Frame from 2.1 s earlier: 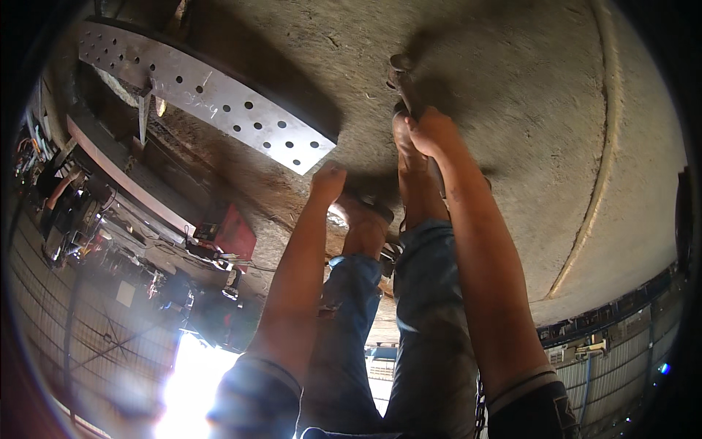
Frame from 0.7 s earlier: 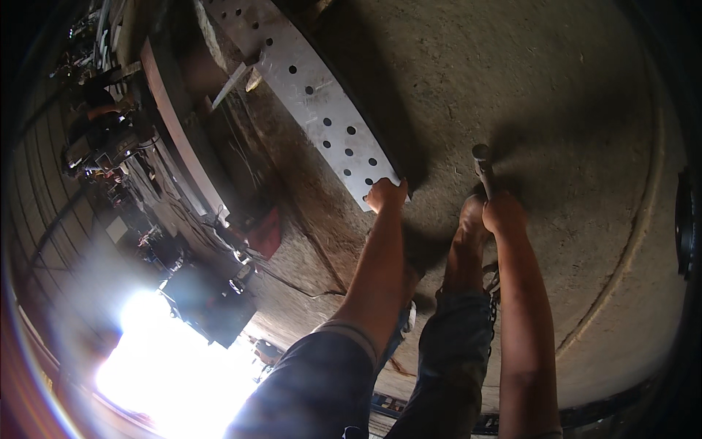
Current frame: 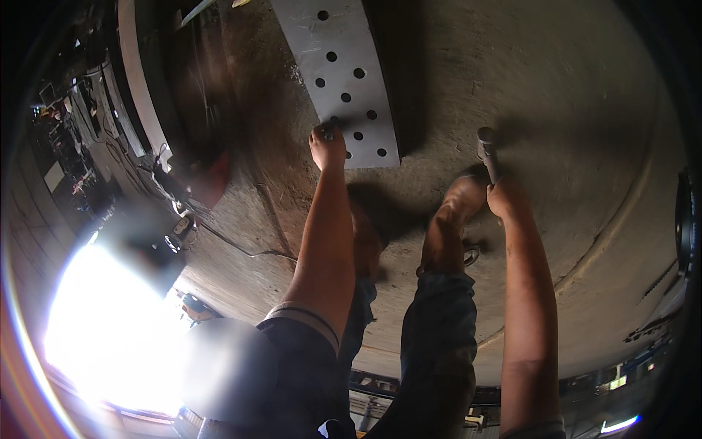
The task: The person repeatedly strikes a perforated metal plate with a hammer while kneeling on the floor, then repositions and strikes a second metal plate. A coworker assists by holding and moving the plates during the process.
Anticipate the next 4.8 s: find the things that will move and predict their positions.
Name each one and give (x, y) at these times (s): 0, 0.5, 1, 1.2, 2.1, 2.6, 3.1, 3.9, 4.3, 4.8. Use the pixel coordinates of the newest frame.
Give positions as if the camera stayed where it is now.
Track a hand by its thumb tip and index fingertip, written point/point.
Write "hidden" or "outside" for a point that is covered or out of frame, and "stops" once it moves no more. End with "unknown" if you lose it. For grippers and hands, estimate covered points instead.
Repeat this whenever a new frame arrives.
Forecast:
ball-peen hammer with pipe handle: (493, 167) (494, 167) (500, 175) (511, 178) stops
long perforated steel plate: (325, 38) (334, 53) (337, 60) (345, 66) (362, 88) (344, 52) (349, 64) (369, 68) (370, 64) (377, 64)
left hand: (337, 128)/(324, 128) (338, 119)/(320, 116) (336, 120)/(316, 113) (340, 118)/(320, 109) (347, 115)/(328, 104) (341, 121)/(320, 109) (343, 122)/(322, 115) (363, 122)/(342, 118) (380, 164)/(362, 171) (381, 160)/(366, 162)
right hand: (491, 184)/(499, 191) (489, 185)/(500, 192) (494, 187)/(506, 196) (506, 187)/(524, 189) (393, 147)/(414, 133) (390, 157)/(407, 143) (388, 158)/(404, 145) (420, 151)/(436, 132) (421, 151)/(439, 131) (421, 150)/(442, 129)

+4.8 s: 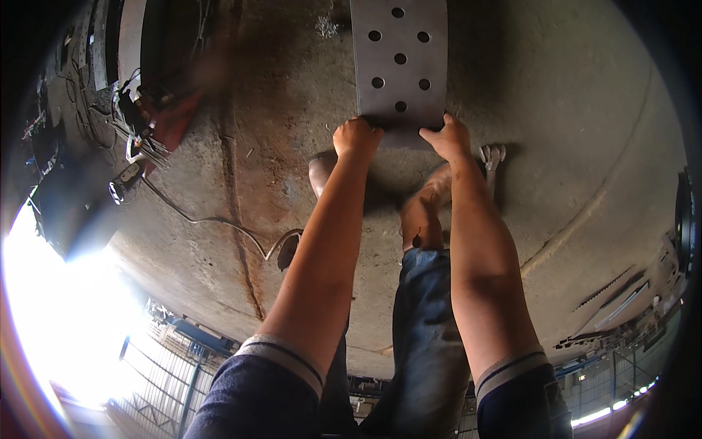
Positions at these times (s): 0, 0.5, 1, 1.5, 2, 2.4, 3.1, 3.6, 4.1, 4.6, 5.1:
long perforated steel plate: (399, 44) (398, 39) (403, 5) (405, 13) outside outside (499, 46) (519, 9) stops
left hand: (379, 131)/(360, 130) (380, 134)/(358, 127) (380, 134)/(358, 128) (384, 134)/(397, 140) (380, 133)/(382, 138) (378, 139)/(374, 139) (519, 144)/(508, 143) (413, 226)/(413, 219) (366, 247)/(376, 244) (367, 178)/(370, 173) (378, 125)/(367, 109)
right hand: (422, 131)/(442, 117) (422, 134)/(440, 121) (421, 137)/(440, 128) (421, 137)/(441, 128) (419, 140)/(439, 130) (418, 145)/(441, 130) (536, 129)/(548, 112) (492, 196)/(505, 188) (481, 191)/(497, 186) (506, 183)/(520, 175) (498, 184)/(508, 183)

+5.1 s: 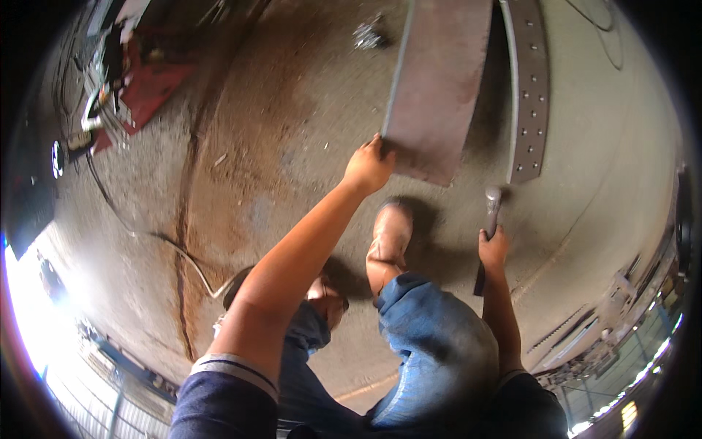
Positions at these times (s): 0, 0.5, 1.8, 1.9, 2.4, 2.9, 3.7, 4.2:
ball-peen hammer with pipe handle: (490, 230) (490, 224) (474, 233) (497, 252) (469, 240) (442, 221) (455, 223) (447, 225)
left hand: (389, 153)/(375, 135) (387, 108)/(370, 107) (398, 122)/(374, 115) (399, 124)/(379, 115) (397, 120)/(377, 110) (393, 116)/(372, 107) (392, 115)/(371, 108) (397, 106)/(384, 109)
right hand: (484, 231)/(494, 230) (494, 206)/(485, 208) (463, 216)/(458, 217) (499, 232)/(493, 235) (457, 232)/(461, 229) (435, 216)/(436, 210) (442, 217)/(441, 214) (439, 229)/(449, 223)

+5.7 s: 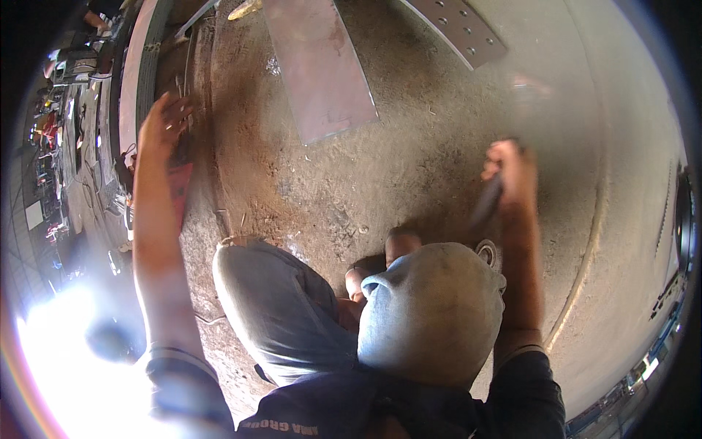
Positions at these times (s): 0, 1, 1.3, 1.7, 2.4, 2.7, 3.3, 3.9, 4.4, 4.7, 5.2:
ball-peen hammer with pipe handle: (507, 154) (485, 166) (485, 160) (501, 166) (482, 130) (478, 119) (471, 120) (415, 36) (414, 32) (412, 31) (427, 38)
left hand: (162, 97)/(174, 97) (198, 150)/(219, 142) (298, 91)/(293, 101) (320, 118)/(313, 122) (331, 115)/(319, 111) (326, 116)/(315, 106) (324, 114)/(319, 110) (260, 58)/(259, 66) (283, 18)/(281, 27) (281, 20)/(280, 26) (276, 23)/(277, 24)
right hand: (501, 146)/(498, 150) (501, 195)/(510, 181) (511, 193)/(523, 187) (498, 182)/(504, 190) (484, 146)/(497, 134) (482, 134)/(494, 122) (473, 133)/(491, 125) (415, 41)/(426, 33) stops

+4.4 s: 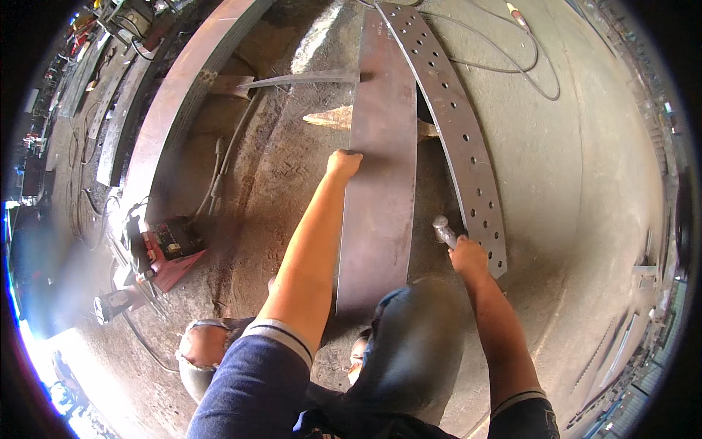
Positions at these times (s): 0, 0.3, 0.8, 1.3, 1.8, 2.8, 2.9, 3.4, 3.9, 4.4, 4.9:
ball-peen hammer with pipe handle: (454, 243) (454, 243) (460, 252) (460, 253) (460, 251) (462, 252) (461, 253) (437, 241) (422, 225) (430, 224) (439, 230)
left hand: (357, 157)/(348, 158) (353, 157)/(347, 157) (347, 156)/(346, 151) (345, 153)/(337, 147) (346, 154)/(337, 149) (349, 154)/(339, 146) (348, 154)/(338, 147) (253, 140)/(246, 136) (264, 222)/(262, 205) (274, 207)/(269, 186) (280, 209)/(277, 186)
right hand: (451, 251)/(462, 246) (452, 251)/(464, 245) (453, 248)/(459, 244) (448, 252)/(452, 242) (452, 247)/(455, 242) (455, 248)/(459, 244) (452, 250)/(456, 242) (427, 241)/(431, 237) (423, 236)/(421, 230) (426, 233)/(422, 228) (429, 231)/(431, 229)

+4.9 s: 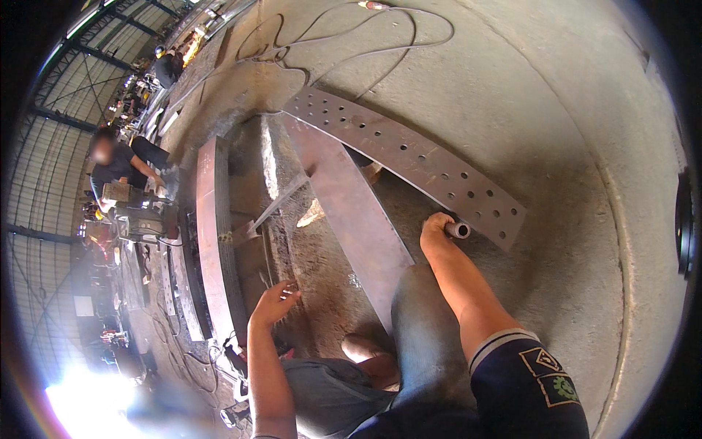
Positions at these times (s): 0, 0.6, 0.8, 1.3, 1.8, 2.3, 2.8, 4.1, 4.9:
ball-peen hammer with pipe handle: (450, 226) (457, 225) (460, 223) (468, 220) (468, 219) (468, 218) (468, 217) (467, 222) (460, 198)
left hand: (300, 295)/(294, 283) (310, 293)/(302, 279) (310, 292)/(301, 277) (315, 292)/(306, 274) (320, 290)/(310, 271) (320, 287)/(312, 271) (320, 286)/(313, 269) (319, 291)/(312, 272) (316, 349)/(311, 343)
right hand: (442, 234)/(443, 231) (444, 228)/(445, 224) (452, 226)/(453, 221) (461, 227)/(463, 219) (462, 225)/(464, 219) (464, 226)/(464, 218) (465, 227)/(466, 220) (461, 227)/(464, 223) (451, 215)/(451, 209)

